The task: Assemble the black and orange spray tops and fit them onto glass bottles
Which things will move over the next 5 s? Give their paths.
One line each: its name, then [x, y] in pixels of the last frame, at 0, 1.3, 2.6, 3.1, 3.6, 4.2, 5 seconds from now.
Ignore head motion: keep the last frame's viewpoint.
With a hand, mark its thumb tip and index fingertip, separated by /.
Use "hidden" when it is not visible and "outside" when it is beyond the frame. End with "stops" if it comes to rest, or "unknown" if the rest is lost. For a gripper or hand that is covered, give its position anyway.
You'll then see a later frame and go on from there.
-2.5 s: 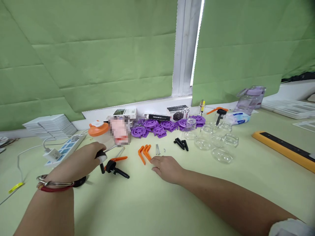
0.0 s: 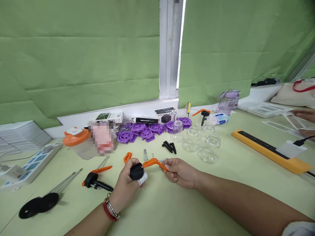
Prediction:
black spray head with metal tube: [137, 172] [130, 169] [139, 173] [156, 181] [156, 186] [153, 180] [160, 190]
orange trigger lever: [156, 162] [137, 161] [145, 165] [157, 174] [163, 179] [157, 173] [156, 171]
thin metal pin: hidden hidden hidden [154, 166] [153, 171] [153, 191] hidden
left hand: [147, 173]/[140, 167] [126, 160]/[136, 160] [132, 164]/[143, 161] [152, 169]/[160, 179] [154, 174]/[161, 179] [152, 170]/[157, 174] [164, 193]/[166, 198]
right hand: [164, 167]/[164, 167] [158, 168]/[155, 169] [149, 204]/[148, 206] [155, 161]/[153, 161] [150, 167]/[151, 165] [151, 183]/[148, 178] [159, 206]/[153, 201]

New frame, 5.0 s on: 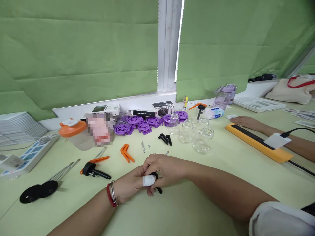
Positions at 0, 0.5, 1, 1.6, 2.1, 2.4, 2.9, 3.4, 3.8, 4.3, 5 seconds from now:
black spray head with metal tube: [154, 177] [147, 167] [140, 158] [132, 154] [132, 156] [131, 157] [132, 157] [135, 154] [138, 152] [141, 155] [141, 157]
orange trigger lever: [151, 160] [150, 160] [143, 150] [132, 145] [134, 144] [134, 144] [135, 145] hidden hidden hidden hidden
black plastic handle piece: [169, 140] hidden hidden [156, 148] [153, 154] [152, 154] [151, 157] [146, 162] [145, 166] [148, 176] [148, 173]
left hand: [158, 179]/[159, 184] [151, 170]/[151, 169] [144, 159]/[145, 155] [135, 153]/[136, 149] [141, 158]/[137, 150] stops
right hand: [153, 190]/[147, 186] [164, 139]/[164, 141] [163, 141]/[165, 142] [157, 150]/[157, 149] [153, 156]/[154, 156] [153, 156]/[155, 157] [151, 160]/[149, 160] [147, 167]/[138, 163] [146, 173]/[142, 176] [146, 174]/[143, 175] [145, 169]/[140, 170]

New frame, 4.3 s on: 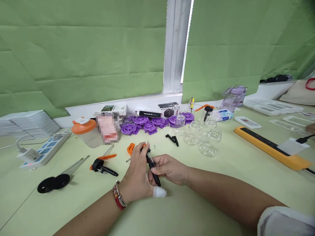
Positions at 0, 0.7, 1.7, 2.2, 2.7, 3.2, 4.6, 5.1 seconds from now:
black spray head with metal tube: [148, 153] [147, 156] [148, 170] stops
small metal nut: [155, 146] [155, 146] [155, 147] [155, 147] [150, 159] [150, 161] hidden hidden
left hand: [160, 190]/[149, 143] [159, 178]/[148, 145] [147, 160]/[153, 158] [148, 158]/[153, 158] [148, 158]/[152, 161] stops
right hand: [153, 171]/[149, 172] [151, 167]/[146, 168] [156, 150]/[155, 150] [155, 149]/[155, 150] [151, 161]/[150, 160] [148, 167]/[147, 164] [149, 169]/[151, 163] [149, 169]/[152, 164]

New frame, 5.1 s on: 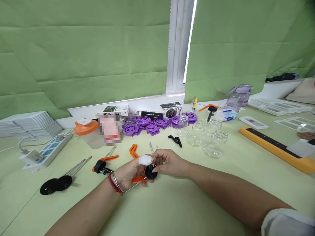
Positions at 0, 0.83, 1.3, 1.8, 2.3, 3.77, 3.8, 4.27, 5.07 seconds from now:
black spray head with metal tube: [151, 172] [151, 172] [152, 172] [146, 152] [141, 157] [109, 166] stops
black spray head with metal tube: [64, 183] [64, 183] [64, 183] [64, 183] [64, 183] [64, 183] [64, 183] [84, 189] [127, 201]
orange trigger lever: [139, 179] [139, 179] [139, 182] [141, 162] [143, 147] [116, 160] stops
black plastic handle piece: hidden hidden hidden [154, 168] [154, 163] [117, 178] stops
left hand: [152, 161]/[156, 164] [151, 159]/[155, 164] [152, 159]/[159, 165] [162, 175]/[149, 145] [150, 159]/[147, 146] [79, 158]/[78, 160] [79, 158]/[78, 160] unknown
right hand: [153, 172]/[156, 166] [153, 171]/[157, 163] [153, 171]/[156, 162] [155, 158]/[156, 168] [155, 164]/[155, 163] [163, 148]/[161, 150] [164, 147]/[161, 150] [165, 146]/[163, 150] [148, 177]/[139, 162]

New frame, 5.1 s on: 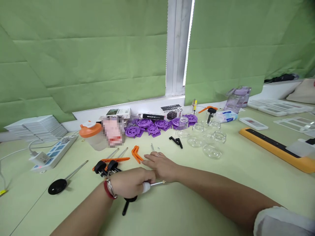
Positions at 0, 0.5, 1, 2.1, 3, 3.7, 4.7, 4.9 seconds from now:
black spray head with metal tube: [130, 196] [137, 193] [140, 188] [139, 155] [148, 159] [143, 155] [138, 152] [140, 154]
orange trigger lever: [137, 153] [145, 159] [151, 155] [156, 147] [154, 155] [148, 150] [144, 147] [145, 148]
left hand: [147, 187]/[150, 191] [153, 186]/[158, 187] [140, 202]/[140, 192] [145, 157]/[140, 152] [152, 167]/[152, 151] [141, 147]/[146, 147] [137, 146]/[140, 147] [138, 147]/[143, 147]
right hand: [150, 177]/[141, 163] [154, 166]/[152, 163] [160, 157]/[157, 153] [163, 152]/[161, 153] [161, 159]/[160, 161] [160, 154]/[156, 153] [157, 171]/[155, 174] [158, 176]/[157, 180]

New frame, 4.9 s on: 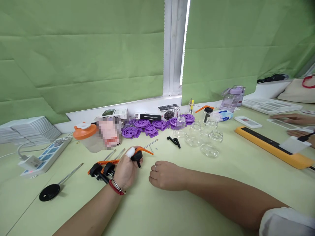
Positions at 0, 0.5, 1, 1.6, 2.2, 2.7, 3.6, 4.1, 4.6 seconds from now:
black spray head with metal tube: [137, 156] [149, 167] [152, 170] [151, 170] [156, 170] [147, 157] [140, 153] stops
orange trigger lever: [143, 149] [156, 161] [159, 165] [159, 166] [155, 157] [151, 150] [142, 143] stops
black plastic handle piece: [178, 143] [178, 143] [178, 143] [178, 143] [178, 143] [177, 140] [158, 157] stops
thin metal pin: hidden [155, 152] [154, 156] [151, 161] [153, 180] hidden hidden hidden hidden
left hand: [135, 148]/[140, 148] [149, 155]/[156, 155] [152, 159]/[160, 159] [152, 158]/[155, 164] [156, 166]/[161, 168] [150, 156]/[151, 157] [141, 150]/[143, 149] [147, 156]/[144, 150] [149, 160]/[144, 152]
right hand: [156, 177]/[155, 182] [159, 147]/[159, 145] [156, 150]/[157, 149] [154, 161]/[149, 158] [157, 175]/[150, 172] [180, 142]/[178, 140] [164, 160]/[157, 159] [163, 161]/[157, 161] [161, 162]/[157, 163]

